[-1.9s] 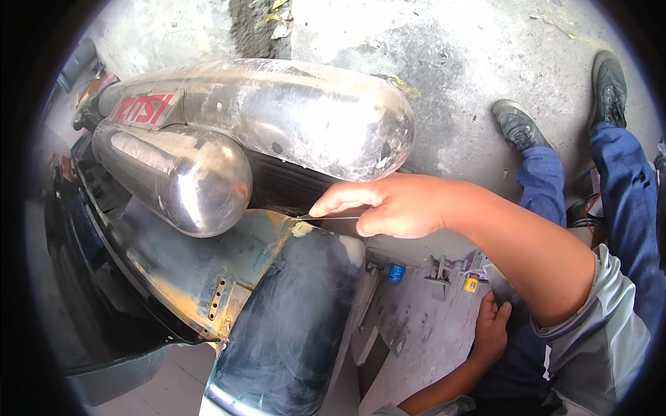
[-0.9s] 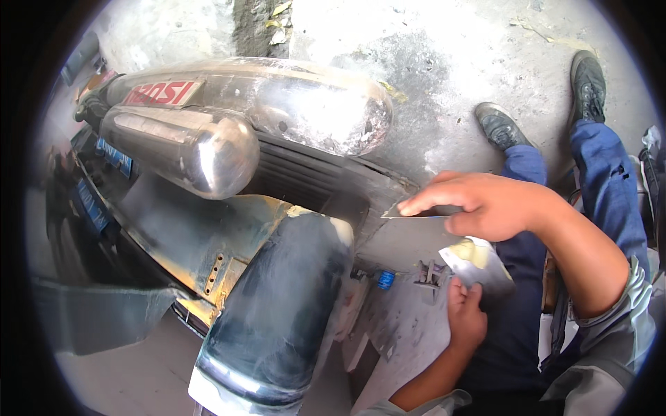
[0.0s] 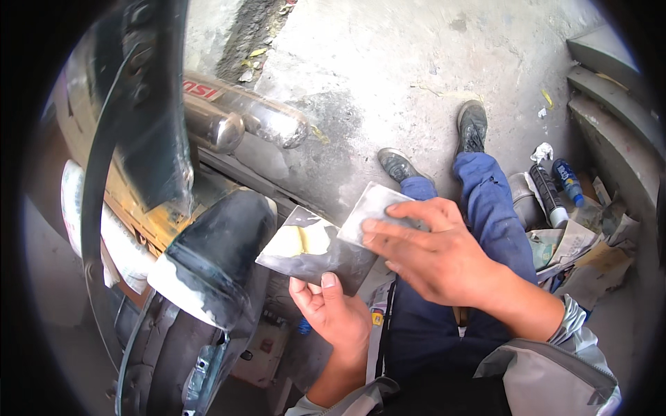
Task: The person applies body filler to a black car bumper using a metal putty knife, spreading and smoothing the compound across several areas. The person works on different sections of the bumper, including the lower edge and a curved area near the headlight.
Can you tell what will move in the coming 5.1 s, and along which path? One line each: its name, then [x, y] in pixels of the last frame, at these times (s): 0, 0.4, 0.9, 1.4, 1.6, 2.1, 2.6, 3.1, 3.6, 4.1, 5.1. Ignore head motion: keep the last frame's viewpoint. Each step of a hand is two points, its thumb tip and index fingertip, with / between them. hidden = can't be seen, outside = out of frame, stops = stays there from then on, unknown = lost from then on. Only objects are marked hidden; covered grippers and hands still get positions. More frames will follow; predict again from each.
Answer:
metal putty knife blade: [383, 218] [397, 262] [185, 279] [189, 278] [182, 273] [172, 269] [179, 281] [187, 278] [270, 346] [188, 259] [208, 392]
metal plate with yellow filler: [315, 252] [314, 283] [369, 296] [384, 306] [380, 301] [381, 302] [382, 307] [373, 312] [227, 366] [236, 386] [217, 376]
left hand: [330, 278]/[298, 254] [323, 312]/[301, 294] [371, 317]/[362, 298] [382, 320]/[372, 301] [381, 321]/[373, 302] [383, 324]/[374, 305] [383, 326]/[375, 307] [376, 333]/[366, 315] [231, 390]/[209, 355] [247, 406]/[216, 376] [223, 399]/[199, 366]
right hand: [402, 266]/[376, 242] [400, 284]/[371, 244] [206, 298]/[171, 273] [214, 304]/[181, 283] [208, 291]/[173, 270] [200, 294]/[165, 272] [205, 298]/[171, 282] [213, 303]/[179, 283] [311, 378]/[259, 357] [184, 281]/[189, 246] outside/[176, 378]

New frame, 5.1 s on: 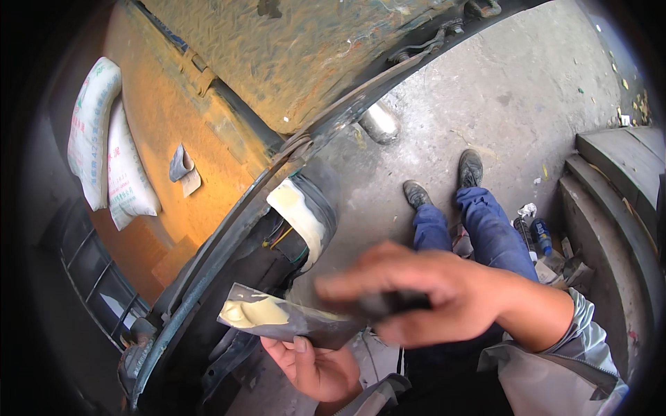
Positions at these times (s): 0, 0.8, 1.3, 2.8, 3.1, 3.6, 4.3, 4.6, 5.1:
metal putty knife blade: [380, 300] [321, 233] [308, 197] [305, 211] [327, 201] [327, 198] [361, 251] [380, 294] [405, 283]
metal plate with yellow filler: [289, 317] [286, 335] [291, 333] [291, 335] [290, 334] [288, 328] [295, 316] [304, 308] [313, 311]
left hand: [295, 343]/[259, 308] [296, 354]/[252, 326] [299, 353]/[255, 323] [298, 355]/[253, 327] [297, 353]/[253, 326] [299, 348]/[255, 320] [304, 340]/[271, 305] [304, 334]/[273, 296] [320, 345]/[279, 314]
right hand: [384, 337]/[329, 294] [348, 277]/[314, 254] [306, 214]/[302, 191] [309, 243]/[291, 203] [334, 231]/[314, 194] [353, 250]/[321, 219] [377, 291]/[345, 263] [415, 321]/[378, 307] [419, 316]/[398, 306]

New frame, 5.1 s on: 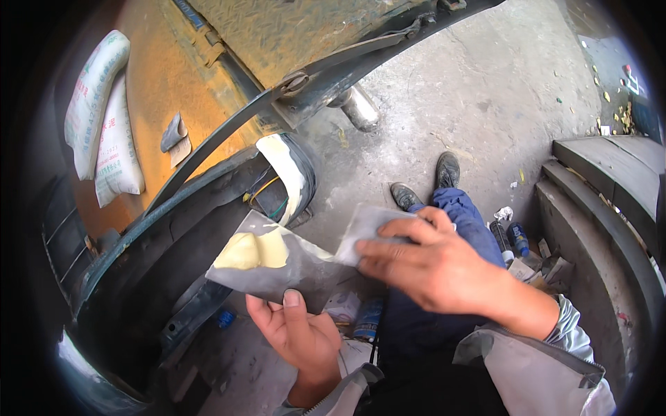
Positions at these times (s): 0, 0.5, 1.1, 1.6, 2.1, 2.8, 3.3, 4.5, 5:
metal putty knife blade: [380, 237] [352, 180] [349, 206] [332, 221] [326, 230] [320, 236] [325, 280] [316, 226] [336, 199]
metal plate with yellow filler: [286, 264] [309, 302] [310, 303] [305, 301] [300, 299] [300, 296] [307, 300] [302, 312] [301, 310]
left hand: [291, 300]/[251, 268] [315, 328]/[288, 299] [313, 326]/[293, 298] unknown
right hand: [395, 274]/[373, 260] [348, 225]/[331, 212] [330, 245]/[321, 230] [317, 260]/[305, 239] [308, 265]/[298, 243] [300, 273]/[292, 247] [336, 316]/[318, 299] [319, 269]/[319, 257] [337, 241]/[336, 229]

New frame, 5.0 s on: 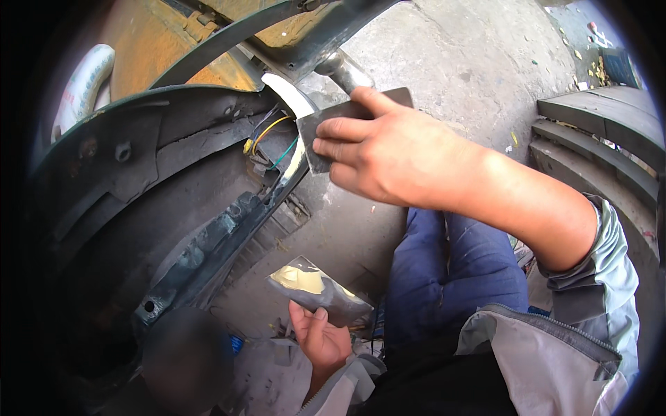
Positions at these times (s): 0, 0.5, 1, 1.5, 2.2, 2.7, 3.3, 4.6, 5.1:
metal putty knife blade: [351, 129] [353, 116] [362, 119] [360, 132] [423, 204] [424, 175] [398, 118] [324, 73] [333, 79]
metal plate with yellow filler: [318, 291] [321, 288] [322, 286] [320, 284] [302, 233] [310, 220] [290, 244] [329, 260] [320, 251]
left hand: [323, 314]/[301, 277] [326, 312]/[304, 273] [325, 309]/[303, 271] [325, 308]/[303, 270] [321, 266]/[282, 225] [332, 259]/[286, 226] [315, 280]/[279, 261] [344, 289]/[312, 265] [335, 284]/[300, 252]
right hand: [357, 177]/[354, 165] [351, 155]/[329, 137] [354, 164]/[335, 144] [350, 183]/[332, 160] [431, 245]/[415, 224] [446, 227]/[429, 214] [416, 167]/[386, 147] [334, 108]/[314, 109] [351, 107]/[322, 109]

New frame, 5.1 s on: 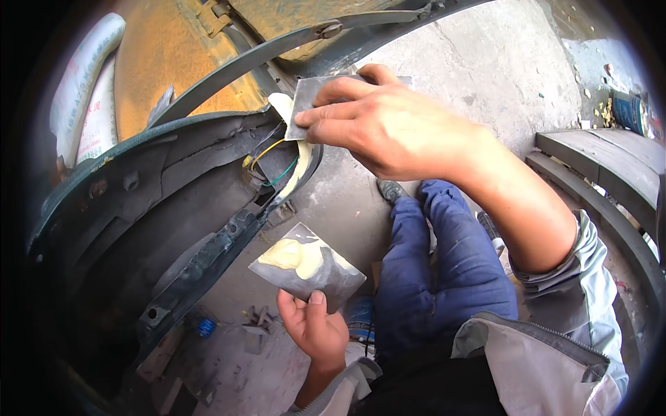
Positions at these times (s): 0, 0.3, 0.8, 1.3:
metal putty knife blade: [341, 108] [346, 130] [391, 249] [333, 88]
metal plate with yellow filler: [307, 266] [310, 257] [301, 260] [319, 278]
left hand: [318, 298]/[288, 264] [316, 290]/[287, 253] [314, 288]/[281, 247] [329, 308]/[297, 268]
right hand: [354, 140]/[326, 138] [366, 172]/[341, 161] [403, 274]/[379, 260] [313, 130]/[301, 120]

